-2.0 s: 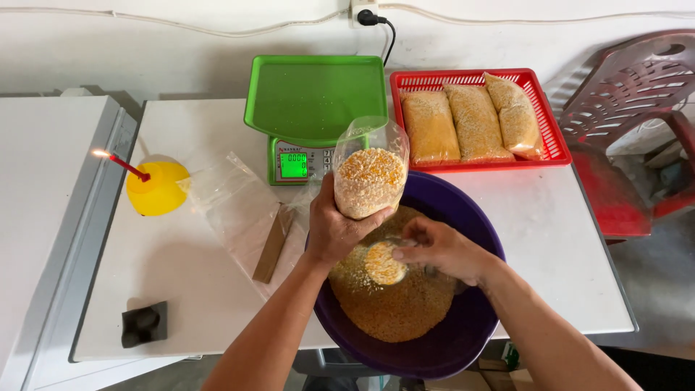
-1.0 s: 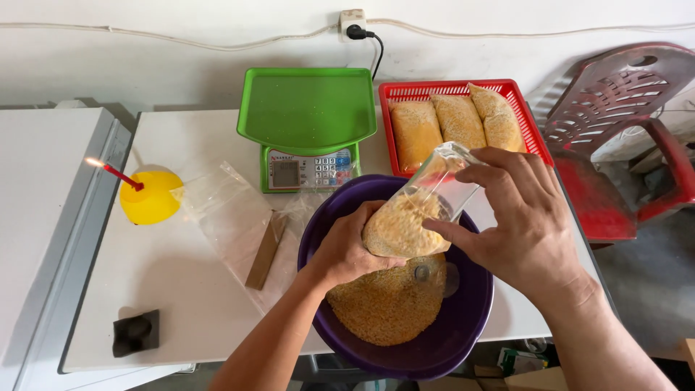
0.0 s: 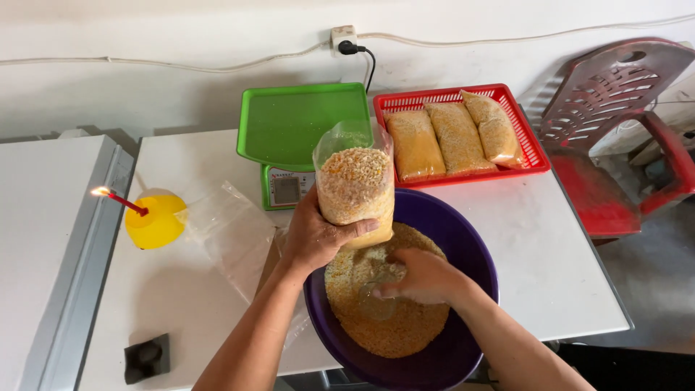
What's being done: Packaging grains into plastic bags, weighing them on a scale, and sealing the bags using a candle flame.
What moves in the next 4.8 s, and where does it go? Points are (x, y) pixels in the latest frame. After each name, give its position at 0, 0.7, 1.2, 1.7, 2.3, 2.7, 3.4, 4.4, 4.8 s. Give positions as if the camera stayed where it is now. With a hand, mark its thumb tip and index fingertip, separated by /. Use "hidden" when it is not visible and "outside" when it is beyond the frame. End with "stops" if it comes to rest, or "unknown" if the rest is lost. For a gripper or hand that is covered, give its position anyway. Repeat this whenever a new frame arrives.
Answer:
clear plastic bag of grain: (356, 189) (328, 106) (315, 85) (312, 84) (312, 85) (309, 87) (229, 195) (210, 224) (194, 223)
left hand: (375, 224)/(362, 182) (316, 136)/(292, 48) (307, 126)/(300, 89) (310, 120)/(299, 84) (311, 118)/(298, 82) (310, 116)/(301, 83) (246, 227)/(227, 191) (180, 243)/(178, 200) (151, 220)/(151, 222)
right hand: (376, 297)/(386, 270) (317, 166)/(322, 126) (307, 130)/(314, 102) (310, 127)/(320, 99) (312, 129)/(318, 98) (309, 130)/(314, 104) (226, 162)/(254, 157) (229, 189)/(244, 195) (232, 198)/(243, 210)

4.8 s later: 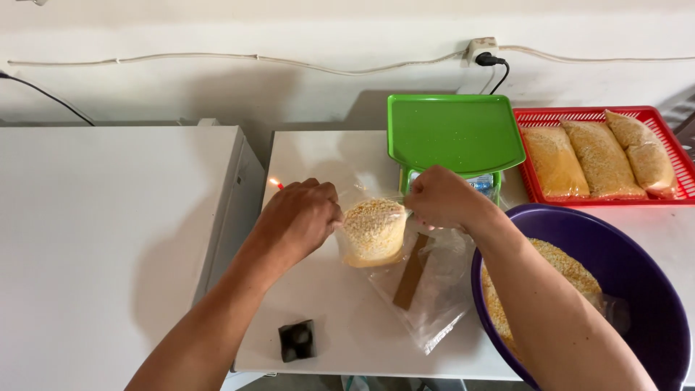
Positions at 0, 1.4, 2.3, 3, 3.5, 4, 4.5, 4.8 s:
clear plastic bag of grain: (374, 228) (374, 263) (366, 218) (369, 230) (363, 233) (360, 244) stops
left hand: (340, 223)/(337, 224) (367, 284)/(367, 208) (360, 245)/(355, 178) (346, 232)/(333, 230) (337, 235)/(327, 232) (333, 240)/(322, 235) (335, 239)/(327, 228) (332, 230)/(329, 222)
right hand: (406, 205)/(415, 217) (383, 248)/(388, 191) (396, 215)/(394, 206) (403, 235)/(408, 225) (399, 233)/(398, 225) (394, 236)/(399, 230) (404, 230)/(403, 209) (407, 222)/(407, 220)

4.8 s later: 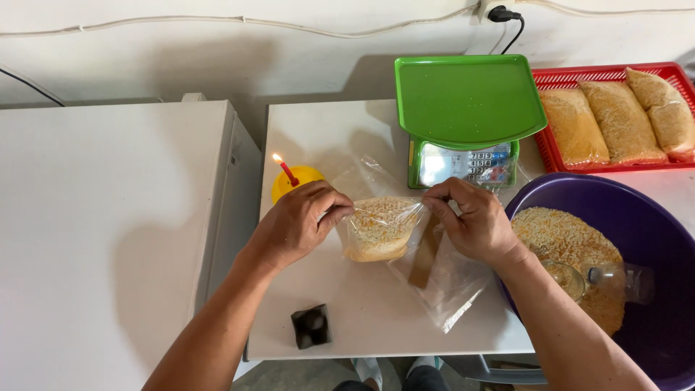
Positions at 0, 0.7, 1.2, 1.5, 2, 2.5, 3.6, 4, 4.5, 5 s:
left hand: (349, 214)/(345, 206) (349, 212)/(345, 204) (347, 210)/(339, 204) (347, 203)/(341, 197) (368, 205)/(374, 195) (356, 205)/(360, 195) (350, 224)/(369, 210) (350, 226)/(366, 214) (371, 221)/(363, 192) (360, 213)/(355, 212)
right hand: (430, 203)/(430, 200) (396, 231)/(388, 183) (420, 205)/(409, 196) (420, 204)/(411, 193) (427, 204)/(420, 198) (433, 206)/(424, 197) (445, 227)/(431, 216) (442, 226)/(428, 213) (431, 219)/(432, 187) (439, 213)/(433, 206)

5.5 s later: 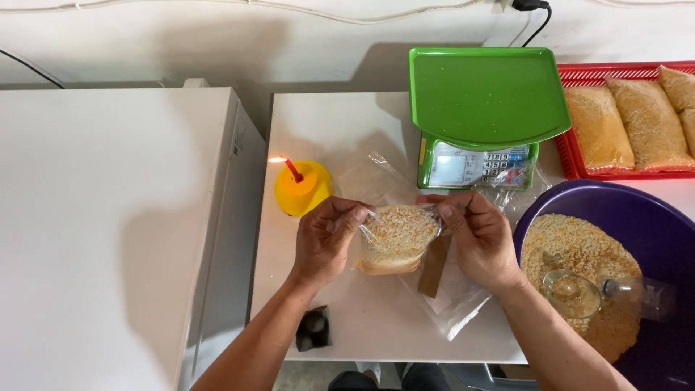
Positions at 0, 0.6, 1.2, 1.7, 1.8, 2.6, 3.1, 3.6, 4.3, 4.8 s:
clear plastic bag of grain: (395, 237) (395, 237) (376, 244) (334, 247) (332, 242) (339, 247) (345, 250) (342, 245) (329, 217) (336, 220)
left hand: (360, 214)/(365, 212) (362, 215)/(368, 209) (333, 213)/(340, 211) (288, 212)/(295, 210) (287, 212)/(294, 210) (297, 218)/(307, 216) (302, 220)/(309, 218) (294, 211)/(303, 208) (281, 176)/(291, 177) (292, 202)/(297, 196)
right hand: (446, 209)/(437, 206) (447, 209)/(441, 209) (425, 195)/(415, 198) (363, 185)/(360, 193) (361, 182)/(358, 192) (362, 203)/(353, 202) (368, 202)/(362, 201) (366, 196)/(360, 195) (344, 161)/(343, 169) (367, 176)/(360, 178)

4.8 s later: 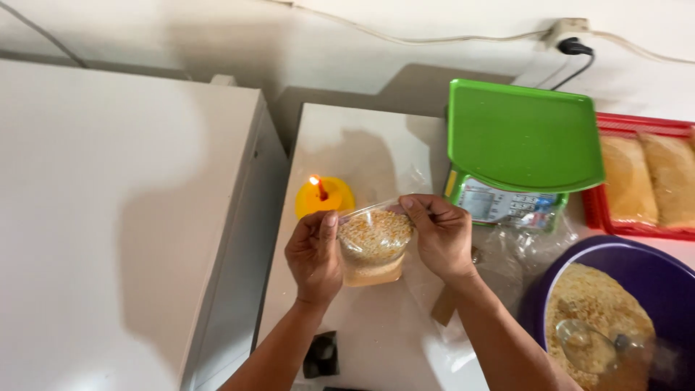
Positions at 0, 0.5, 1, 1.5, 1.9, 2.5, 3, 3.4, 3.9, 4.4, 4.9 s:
clear plastic bag of grain: (374, 243) (394, 260) (396, 282) (393, 278) (400, 285) (394, 282) (399, 281) (394, 274) (400, 262) (399, 253) (400, 246)
left hand: (331, 219)/(335, 212) (363, 263)/(351, 219) (374, 267)/(380, 258) (367, 257)/(371, 251) (374, 269)/(377, 257) (367, 260)/(369, 253) (371, 257)/(375, 251) (366, 249)/(366, 243) (372, 239)/(375, 229) (361, 222)/(363, 215) (358, 211)/(362, 208)
right hand: (411, 201)/(403, 201) (433, 240)/(425, 235) (434, 296)/(448, 233) (441, 262)/(430, 251) (453, 264)/(441, 256) (442, 262)/(431, 251) (429, 308)/(431, 245) (431, 255)/(422, 247) (441, 239)/(432, 239) (437, 226)/(432, 227) (443, 212)/(430, 222)

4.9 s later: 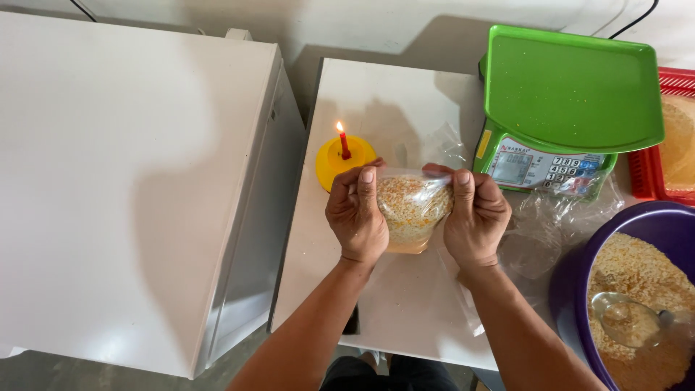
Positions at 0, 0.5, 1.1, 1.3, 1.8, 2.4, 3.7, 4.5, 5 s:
clear plastic bag of grain: (412, 209) (383, 211) (373, 200) (375, 198) (378, 196) (379, 194) (378, 192) (372, 193) (370, 194)
left hand: (367, 172)/(371, 169) (334, 160)/(341, 156) (324, 140)/(333, 140) (326, 140)/(334, 139) (330, 139)/(332, 135) (331, 140)/(321, 140) (326, 140)/(320, 150) (320, 151)/(314, 154) (326, 144)/(337, 144)
right hand: (460, 172)/(444, 184) (424, 144)/(412, 161) (404, 127)/(397, 145) (406, 125)/(398, 144) (408, 124)/(400, 143) (411, 122)/(403, 142) (408, 120)/(402, 140) (401, 127)/(394, 143) (401, 128)/(394, 144)

